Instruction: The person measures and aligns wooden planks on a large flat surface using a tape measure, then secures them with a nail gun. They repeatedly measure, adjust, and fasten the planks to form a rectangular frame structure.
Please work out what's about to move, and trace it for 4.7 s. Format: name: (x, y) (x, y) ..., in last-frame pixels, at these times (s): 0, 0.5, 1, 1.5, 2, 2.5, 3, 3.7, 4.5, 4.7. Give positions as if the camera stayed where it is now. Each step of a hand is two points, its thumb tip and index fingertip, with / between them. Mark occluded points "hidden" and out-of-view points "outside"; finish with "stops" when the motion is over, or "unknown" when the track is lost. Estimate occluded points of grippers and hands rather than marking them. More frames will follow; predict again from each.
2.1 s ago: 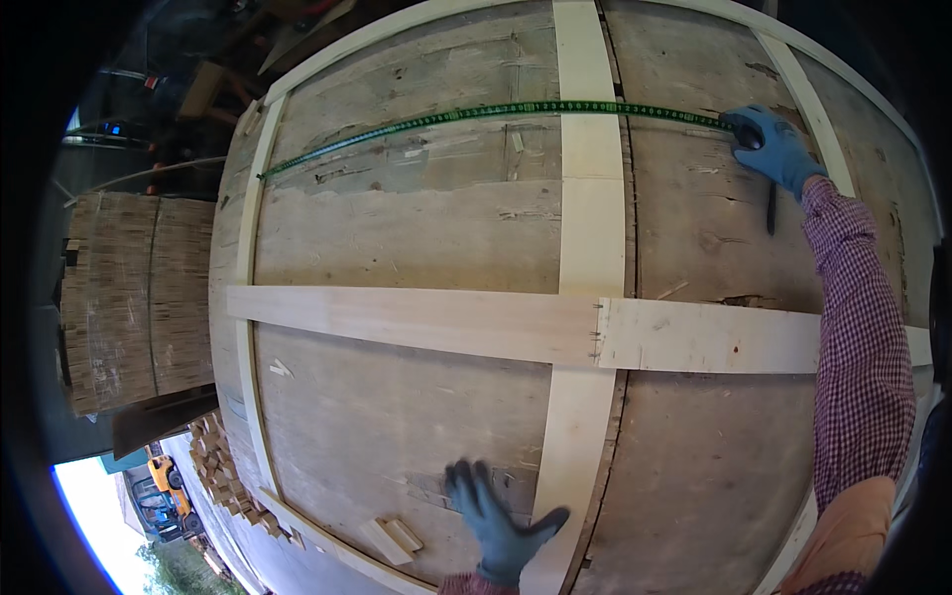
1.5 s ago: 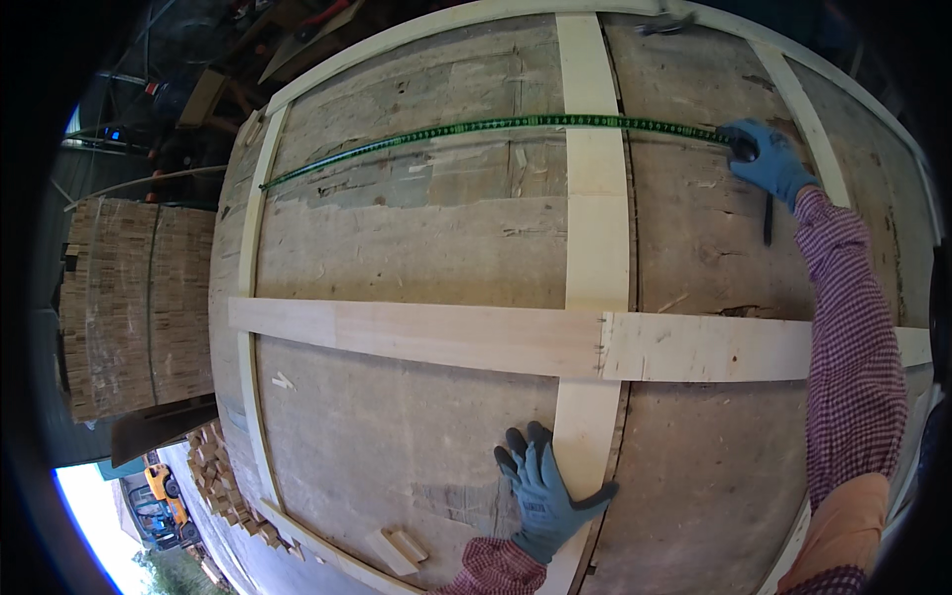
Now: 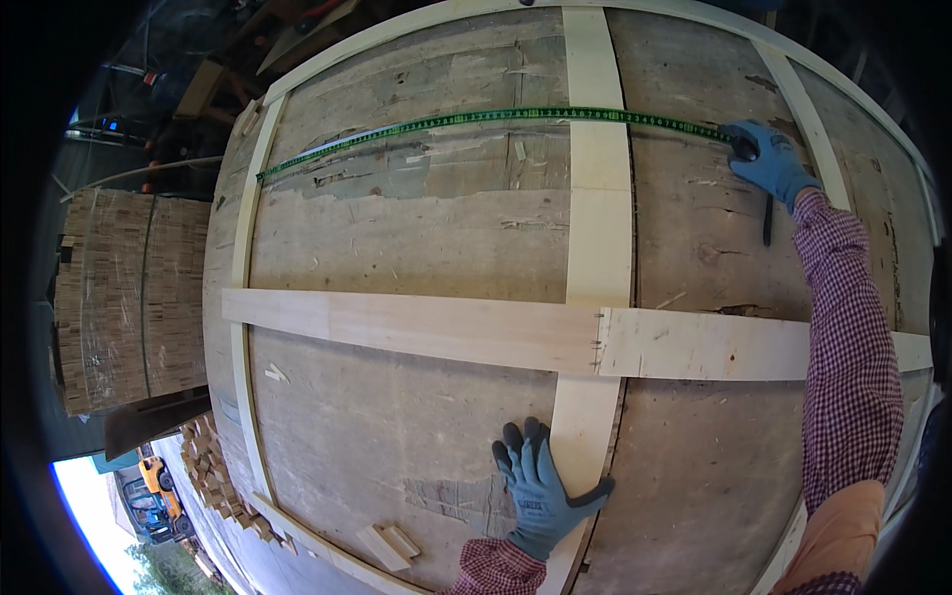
left hand: (607, 482)/(546, 431) (460, 370)/(409, 359) stops

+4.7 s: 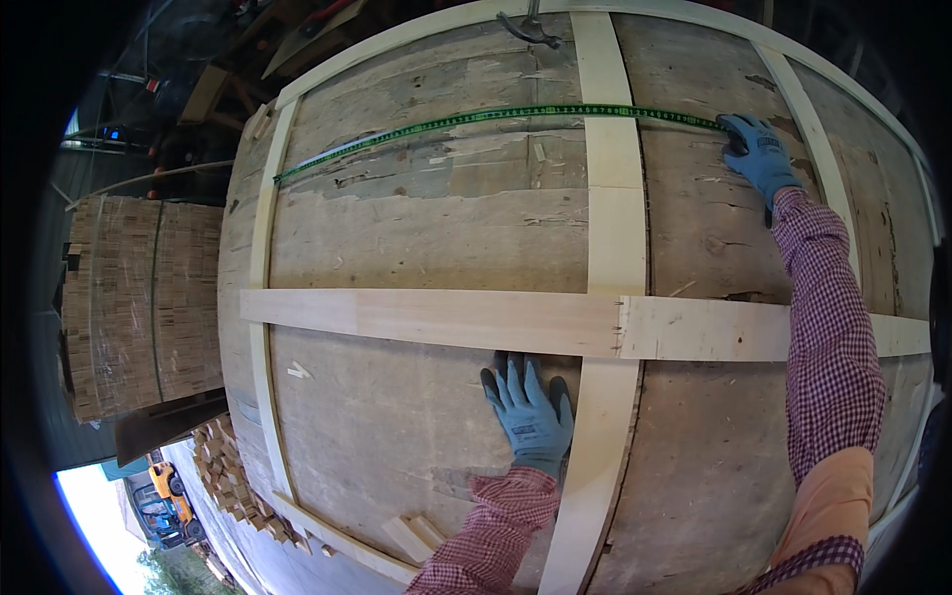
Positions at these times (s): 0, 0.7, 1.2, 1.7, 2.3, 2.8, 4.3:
left hand: (558, 385)/(527, 353) (523, 381)/(511, 355) stops

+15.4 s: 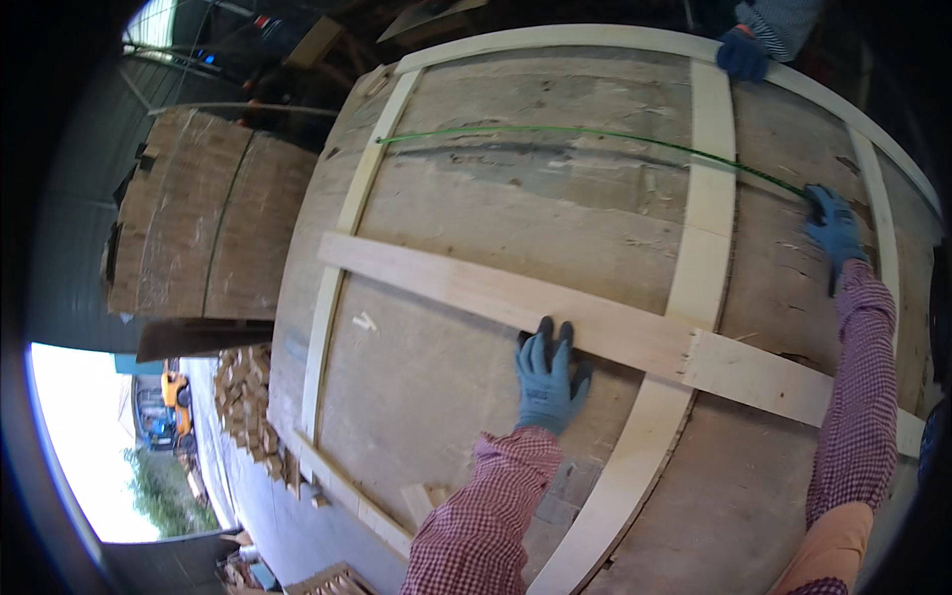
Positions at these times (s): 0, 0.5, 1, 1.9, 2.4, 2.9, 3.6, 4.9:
tape measure with green blade and black case: (815, 207) (813, 200) (824, 201) (813, 228) (813, 260) (812, 267) (808, 267) outside
right hand: (812, 220)/(809, 184) (815, 214)/(809, 181) (828, 221)/(818, 189) (808, 244)/(806, 208) (805, 277)/(807, 240) (805, 283)/(807, 246) (799, 285)/(804, 250) outside

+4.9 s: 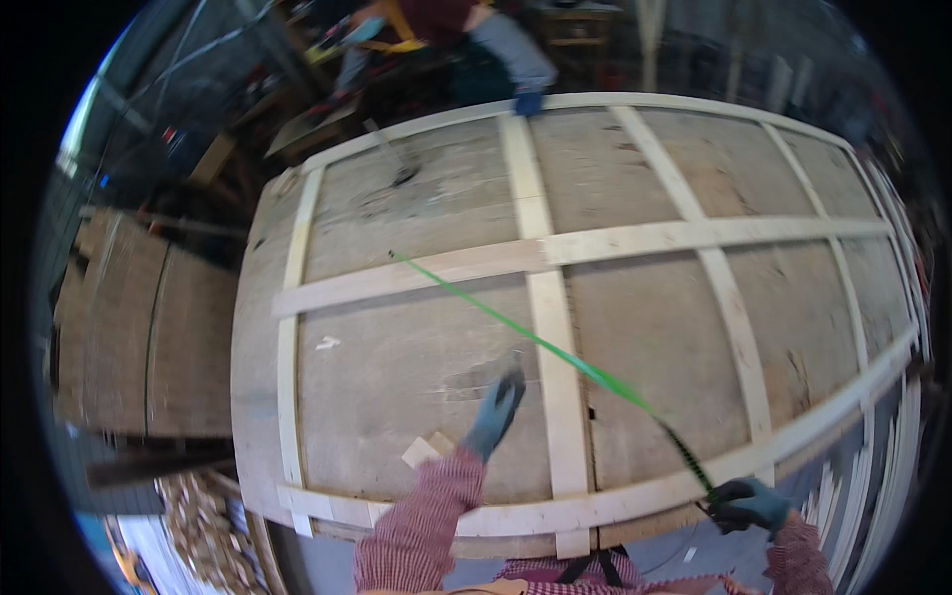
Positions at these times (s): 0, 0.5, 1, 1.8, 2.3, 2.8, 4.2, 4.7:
tape measure with green blade and black case: (729, 507) outside (826, 549) (899, 400) (914, 354) (922, 320) (920, 322) (913, 411)
small wooden blocks: hidden hidden (910, 285) (910, 285) (910, 285) (910, 285) (912, 298) (906, 391)
red nail gun: hidden (916, 268) (916, 268) (916, 268) (916, 268) (916, 268) (931, 281) (922, 315)
left hand: (513, 388)/(515, 374) (733, 576)/(730, 563) (830, 542)/(827, 539) (900, 378)/(903, 380) (912, 338)/(914, 340) (921, 305)/(917, 306) (916, 298)/(915, 303) (911, 397)/(909, 398)
right hand: (722, 505)/(714, 499) outside/(722, 593) (830, 558)/(828, 545) unknown

